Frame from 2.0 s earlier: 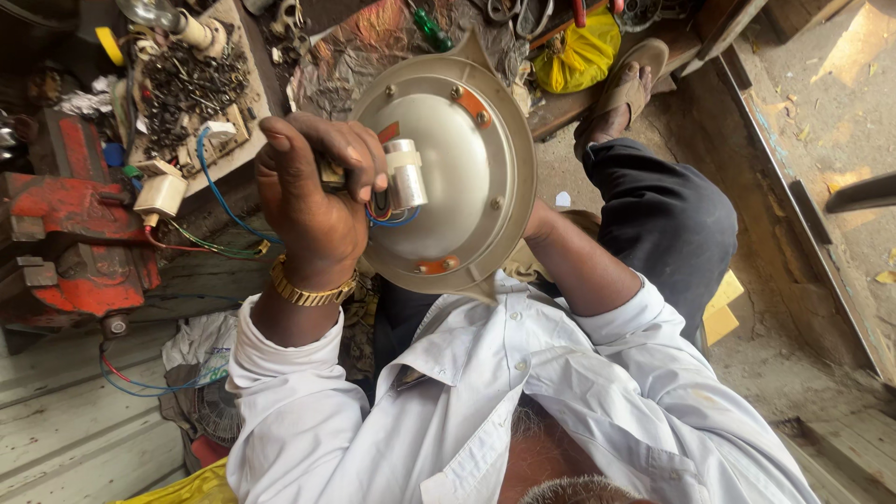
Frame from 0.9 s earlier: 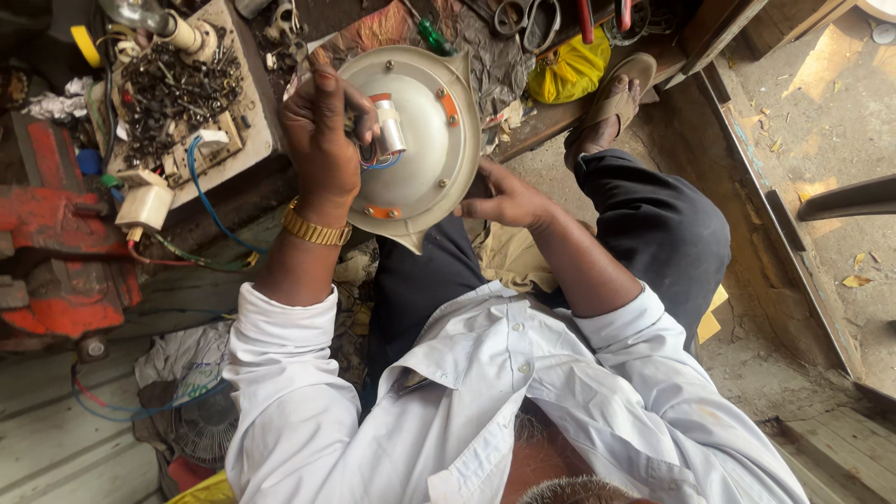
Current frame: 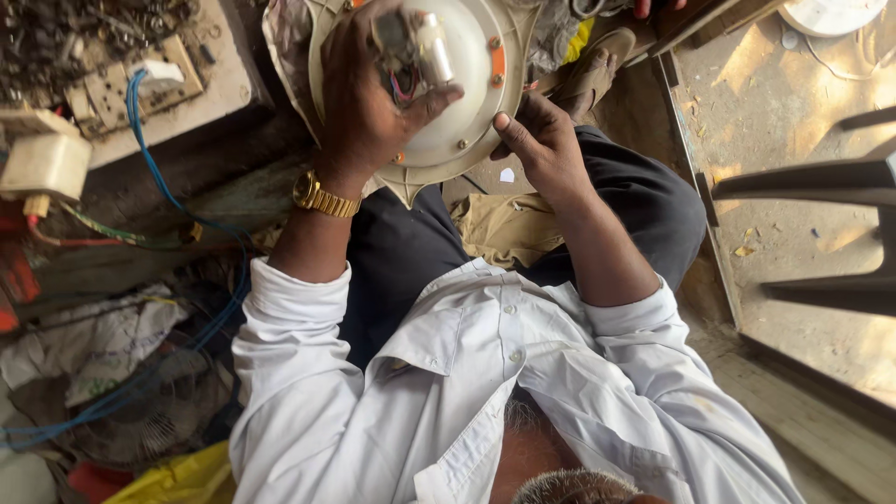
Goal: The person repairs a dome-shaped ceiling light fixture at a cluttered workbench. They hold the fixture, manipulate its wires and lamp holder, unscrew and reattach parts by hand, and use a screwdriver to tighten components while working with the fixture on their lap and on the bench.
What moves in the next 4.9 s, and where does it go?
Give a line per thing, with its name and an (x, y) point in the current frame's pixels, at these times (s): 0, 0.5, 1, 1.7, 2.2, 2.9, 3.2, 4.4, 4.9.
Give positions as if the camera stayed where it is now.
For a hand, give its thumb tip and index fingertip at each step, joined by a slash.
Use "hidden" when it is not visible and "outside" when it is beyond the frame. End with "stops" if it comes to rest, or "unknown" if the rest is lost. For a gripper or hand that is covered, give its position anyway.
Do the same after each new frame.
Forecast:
cream dome-shaped fixture with capacitor and wires: (427, 81) (427, 86) (426, 86) (431, 86) (432, 88) (430, 90) stops
left hand: (458, 94)/(391, 1) (458, 120)/(380, 7) (458, 119)/(402, 13) (458, 131)/(412, 20) (454, 143)/(430, 30) (456, 130)/(414, 20) (450, 114)/(397, 19) unknown
right hand: (500, 119)/(492, 109) (493, 124)/(487, 128) (483, 126)/(482, 124) (495, 121)/(495, 111) (499, 59)/(517, 41) (506, 45)/(532, 19) (512, 128)/(528, 107) (480, 114)/(478, 108) (478, 131)/(466, 127)

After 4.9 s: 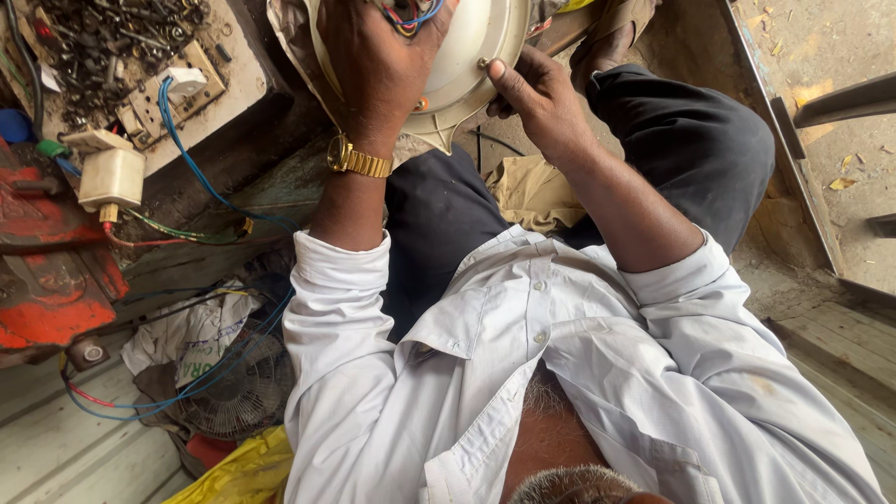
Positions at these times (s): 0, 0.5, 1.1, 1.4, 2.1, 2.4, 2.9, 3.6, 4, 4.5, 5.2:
cream dome-shaped fixture with capacitor and wires: (442, 39) (446, 42) (456, 22) (464, 23) (453, 23) (461, 26) (438, 7) outside outside outside (345, 4)
right hand: (493, 67)/(484, 68) (519, 172)/(520, 174) (516, 197)/(527, 188) (517, 199)/(528, 189) (515, 199)/(525, 188) (517, 200)/(527, 189) (535, 170)/(546, 165) outside outside outside outside

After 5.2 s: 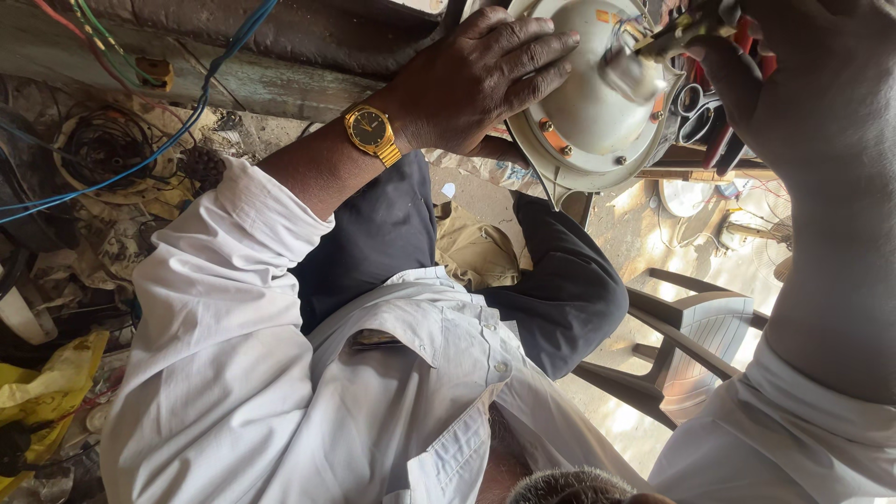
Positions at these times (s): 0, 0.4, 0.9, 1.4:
right hand: (703, 55)/(723, 11) (703, 56)/(723, 18) (709, 52)/(730, 22) (693, 90)/(776, 21)

